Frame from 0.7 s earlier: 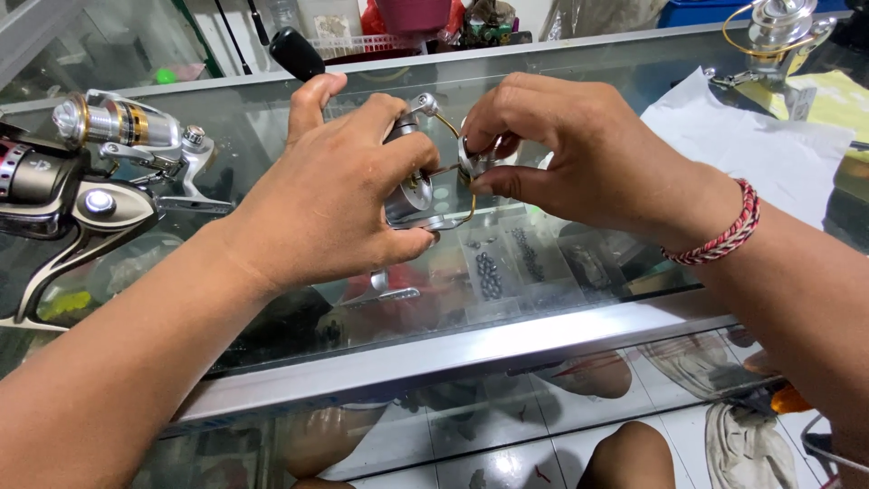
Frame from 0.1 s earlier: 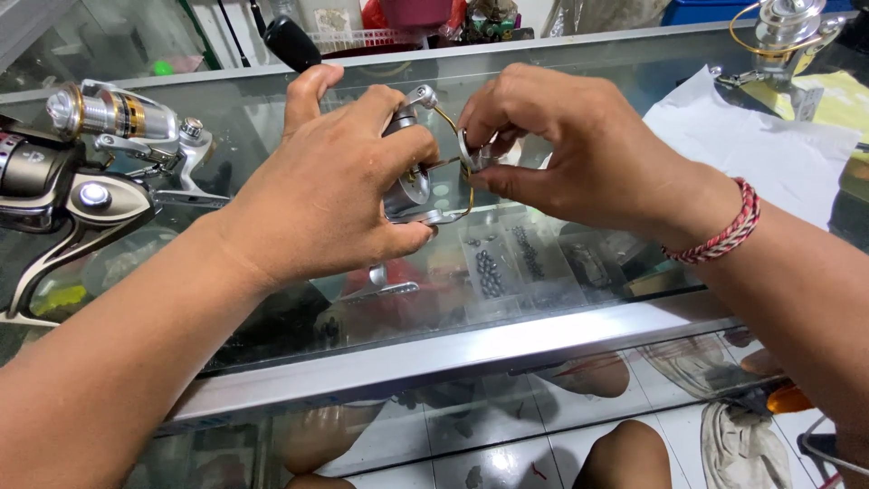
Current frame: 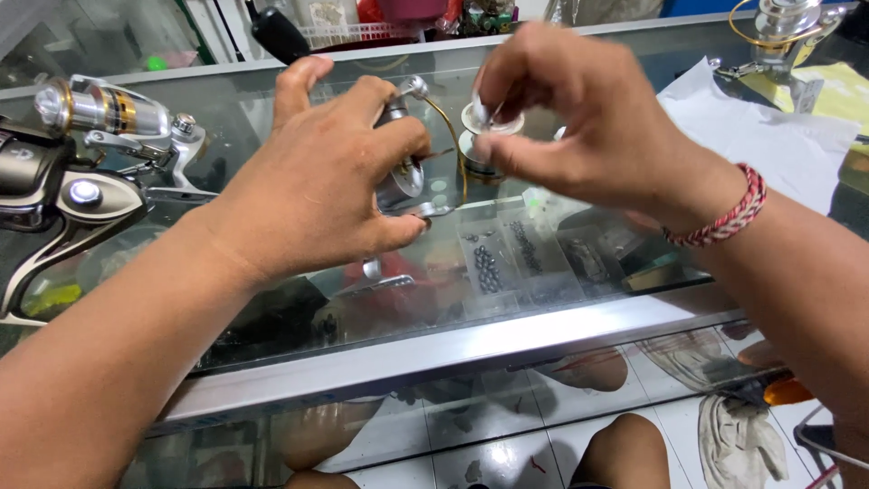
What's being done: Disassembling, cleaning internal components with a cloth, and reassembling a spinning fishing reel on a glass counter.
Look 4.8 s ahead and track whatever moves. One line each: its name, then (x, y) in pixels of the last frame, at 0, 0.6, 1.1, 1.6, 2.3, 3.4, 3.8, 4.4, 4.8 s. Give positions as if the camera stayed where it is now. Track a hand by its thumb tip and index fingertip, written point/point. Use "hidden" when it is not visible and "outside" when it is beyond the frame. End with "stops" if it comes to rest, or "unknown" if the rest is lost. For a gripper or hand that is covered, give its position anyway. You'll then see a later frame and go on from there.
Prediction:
small silver drag knob: (483, 111) (517, 125) (468, 140) (468, 144) (469, 154) (459, 157) stops
right hand: (471, 144)/(491, 112) (518, 149)/(510, 116) (470, 173)/(481, 140) (471, 168)/(456, 121) (475, 161)/(450, 143) (452, 186)/(442, 136) (472, 187)/(447, 136) (453, 184)/(481, 162) (454, 187)/(458, 139)

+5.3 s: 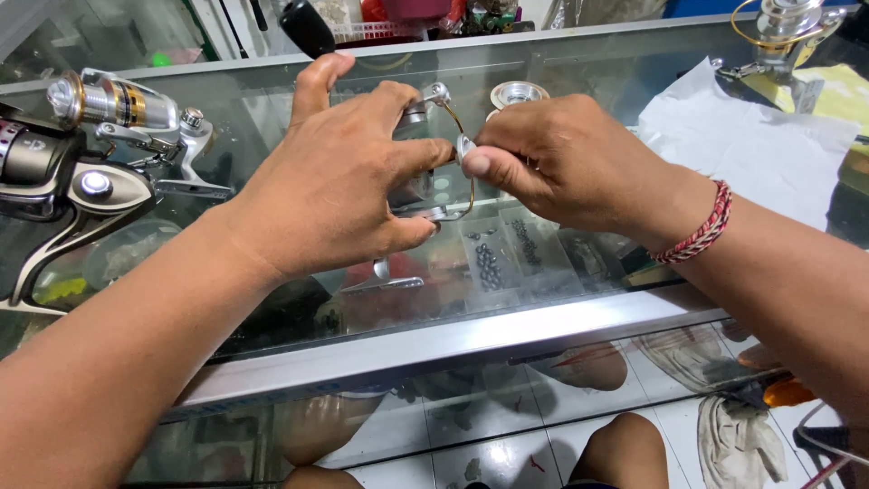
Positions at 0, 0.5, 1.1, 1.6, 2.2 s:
left hand: (431, 223)/(445, 158) (437, 218)/(429, 165) (434, 217)/(443, 159) (433, 220)/(420, 173) (436, 221)/(449, 157)
right hand: (469, 169)/(476, 155) (469, 191)/(450, 135) (462, 170)/(476, 144) (468, 182)/(451, 134) (485, 174)/(460, 145)

